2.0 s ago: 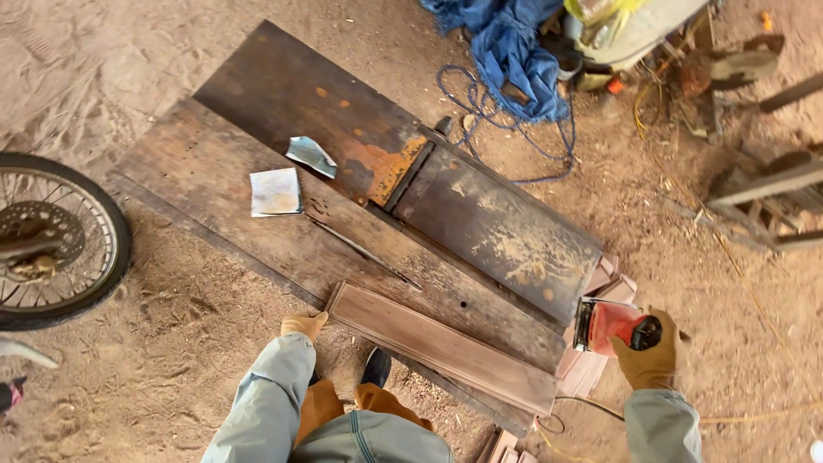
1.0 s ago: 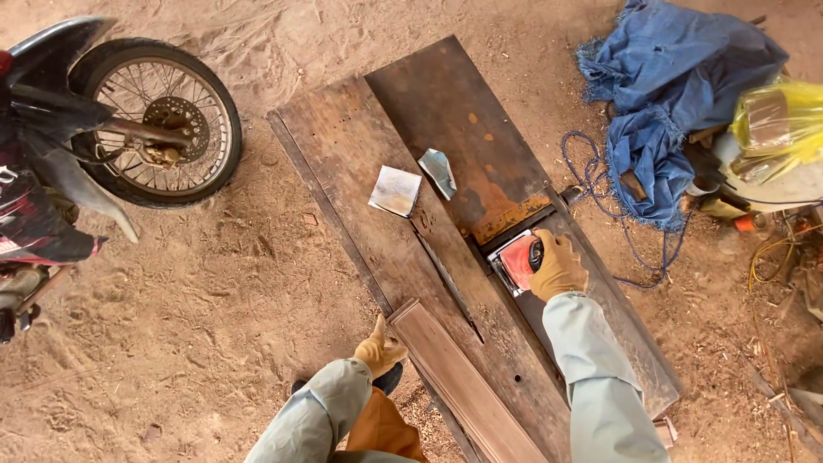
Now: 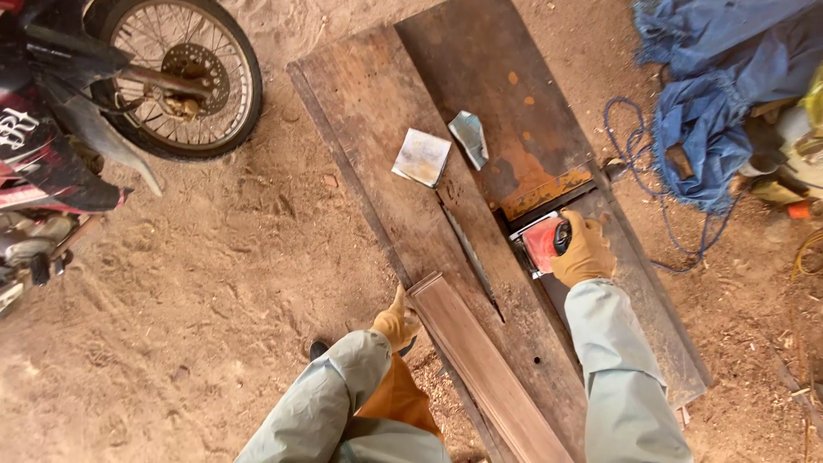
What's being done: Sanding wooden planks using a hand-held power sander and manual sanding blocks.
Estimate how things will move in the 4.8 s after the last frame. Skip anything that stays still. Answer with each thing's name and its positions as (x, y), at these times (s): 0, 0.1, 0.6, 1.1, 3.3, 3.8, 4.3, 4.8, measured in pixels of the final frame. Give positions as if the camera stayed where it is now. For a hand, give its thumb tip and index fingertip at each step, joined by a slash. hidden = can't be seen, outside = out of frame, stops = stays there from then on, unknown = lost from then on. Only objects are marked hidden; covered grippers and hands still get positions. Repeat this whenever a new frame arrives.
red power sander: (545, 242) (547, 243) (550, 244) (568, 253) hidden hidden hidden hidden
wooden plank: (490, 373) (493, 374) (506, 378) (533, 388) outside (687, 457) outside outside
left hand: (423, 329)/(421, 311) (422, 329)/(422, 310) (414, 313)/(404, 289) (413, 301)/(400, 299) unknown
right hand: (555, 257)/(566, 212) (556, 258)/(566, 212) (559, 261)/(567, 213) (562, 272)/(591, 218) outside/(541, 462) (553, 443)/(549, 449) (492, 411)/(498, 415) outside

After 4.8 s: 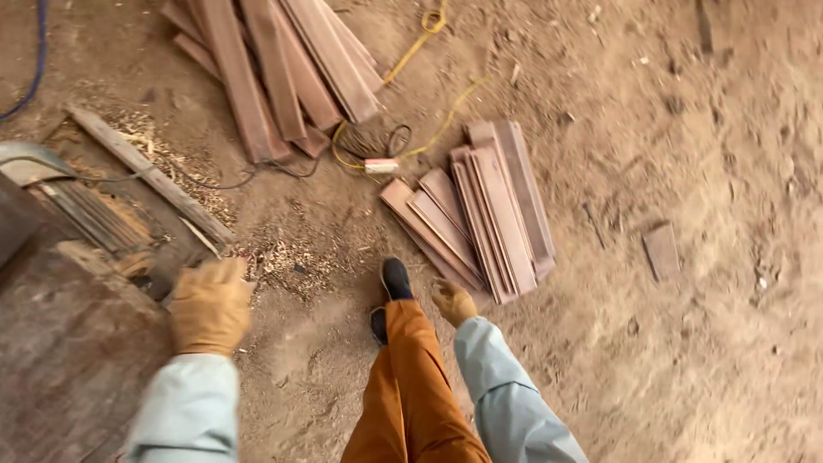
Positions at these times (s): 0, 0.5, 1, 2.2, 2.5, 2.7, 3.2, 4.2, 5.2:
wooden plank with dark knot: (504, 219) (504, 219) (493, 226) (389, 461) outside outside outside outside (167, 445)
left hand: (253, 283)/(242, 263) (461, 344)/(468, 345) (486, 341)/(495, 341) outside outside outside outside outside outside
right hand: (433, 294)/(438, 279) (531, 336)/(539, 326) (499, 302)/(533, 271) unknown

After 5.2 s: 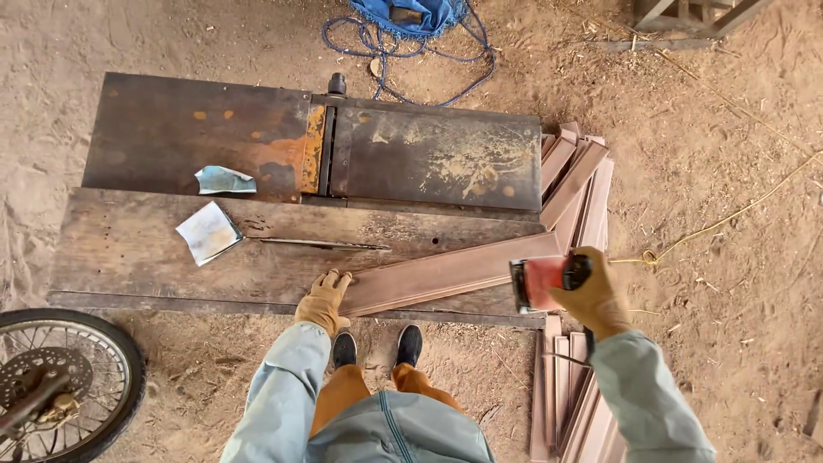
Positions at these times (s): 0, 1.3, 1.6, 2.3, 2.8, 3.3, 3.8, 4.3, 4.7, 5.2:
red power sander: (548, 280) (394, 284) (383, 288) (512, 260) (563, 251) (478, 270) (368, 299) (418, 290) (501, 266) (552, 253)
left hand: (345, 325)/(347, 275) (352, 323)/(334, 274) (339, 312)/(329, 273) (353, 307)/(318, 266) (361, 297)/(328, 261) (360, 305)/(322, 263) (328, 290)/(322, 260) (323, 293)/(319, 264) (327, 289)/(321, 260) (456, 308)/(434, 253)
right hand: (553, 288)/(578, 254) (384, 270)/(404, 257) (373, 272)/(389, 255) (518, 249)/(528, 226) (569, 239)/(588, 216) (484, 259)/(494, 233) (364, 280)/(381, 256) (411, 273)/(427, 245) (507, 254)/(517, 230) (559, 238)/(570, 220)

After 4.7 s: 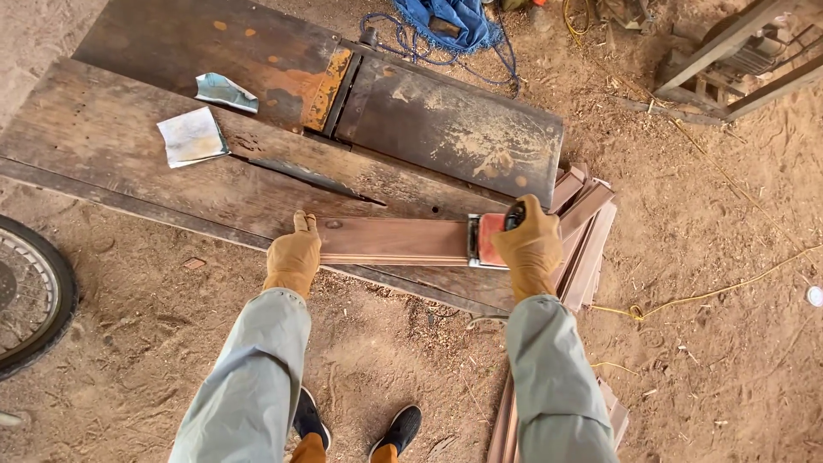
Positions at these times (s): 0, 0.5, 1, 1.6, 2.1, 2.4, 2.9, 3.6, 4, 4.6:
red power sander: (495, 237) (549, 235) (526, 239) (439, 232) (519, 237) (550, 239) (549, 237) (504, 234) (483, 233) (422, 238)
wooden plank with dark knot: (432, 242) (433, 242) (417, 246) (405, 247) (406, 245) (408, 245) (408, 245) (404, 245) (401, 246) (409, 250)
left hand: (307, 244)/(307, 213) (440, 278)/(427, 218) (422, 269)/(412, 224) (408, 271)/(389, 217) (409, 266)/(390, 217) (409, 265)/(390, 217) (409, 265)/(391, 216) (409, 265)/(389, 217) (409, 265)/(389, 218) (380, 274)/(365, 224)
right hand: (503, 229)/(517, 205) (558, 223)/(572, 206) (535, 233)/(547, 214) (436, 214)/(460, 197) (530, 229)/(542, 209) (558, 233)/(574, 208) (557, 232)/(575, 207) (511, 227)/(529, 199) (491, 228)/(507, 197) (425, 232)/(442, 201)

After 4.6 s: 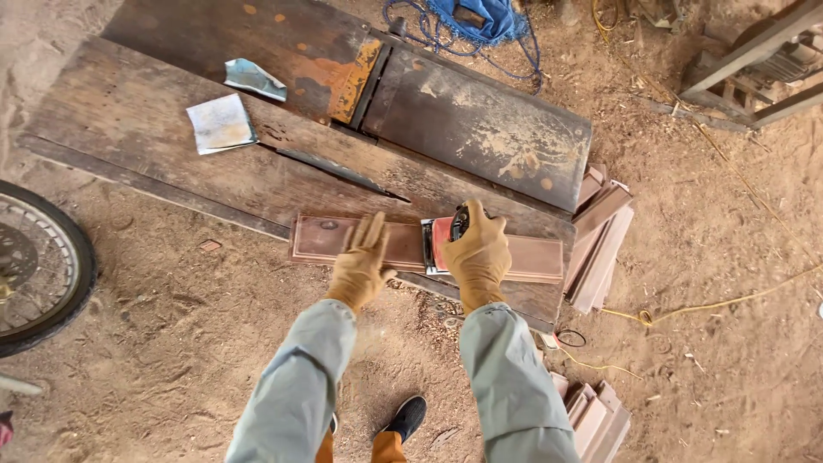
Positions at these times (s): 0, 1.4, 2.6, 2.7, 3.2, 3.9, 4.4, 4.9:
red power sander: (445, 240) (318, 243) (287, 237) (297, 236) (284, 238) (280, 237) (370, 231) (457, 242)
wooden plank with dark knot: (427, 250) (421, 259) (412, 253) (409, 252) (411, 249) (413, 242) (421, 236) (420, 245)
left hand: (396, 272)/(383, 220) (257, 260)/(307, 264) (244, 259)/(308, 261) (240, 257)/(305, 259) (244, 259)/(308, 259) (288, 256)/(306, 256) (298, 255)/(303, 250) (301, 259)/(305, 252)
right hand: (448, 235)/(468, 203) (314, 228)/(332, 198) (277, 219)/(303, 194) (293, 222)/(313, 192) (273, 217)/(300, 195) (270, 217)/(297, 196) (374, 222)/(390, 192) (465, 235)/(483, 209)

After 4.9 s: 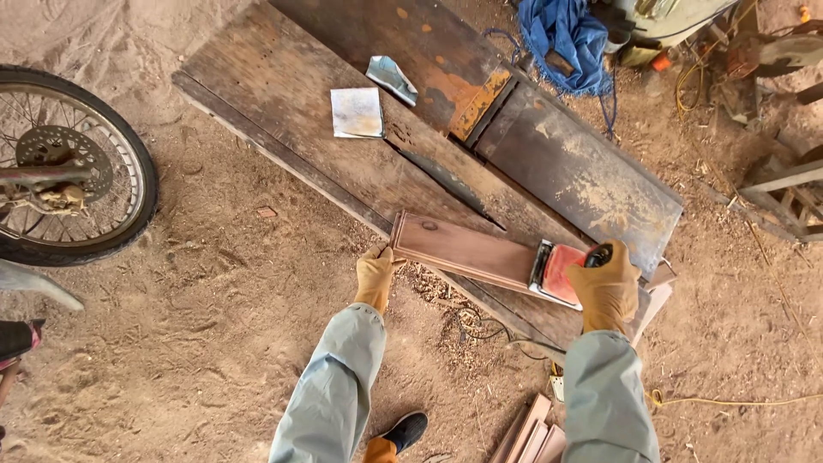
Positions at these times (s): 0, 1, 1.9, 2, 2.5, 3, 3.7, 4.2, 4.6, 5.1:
red power sander: (564, 271) (468, 242) (408, 227) (413, 226) (436, 232) (497, 246) (562, 253) (640, 280) (656, 284) (613, 268)
wooden plank with dark knot: (508, 264) (519, 267) (516, 255) (516, 254) (511, 254) (503, 255) (496, 251) (509, 255) (521, 255) (512, 255)
left hand: (390, 249)/(394, 243) (398, 251)/(402, 246) (363, 232)/(403, 250) (359, 233)/(404, 249) (389, 250)/(394, 242) (374, 252)/(379, 249) (493, 264)/(471, 218) (498, 277)/(481, 218) (487, 304)/(491, 220) (490, 297)/(489, 222)
right hand: (576, 266)/(599, 247) (477, 233)/(499, 205) (407, 210)/(432, 188) (412, 212)/(435, 190) (440, 219)/(461, 198) (506, 238)/(529, 216) (574, 246)/(597, 223) (655, 275)/(676, 263) (668, 281)/(692, 268) (623, 265)/(648, 239)

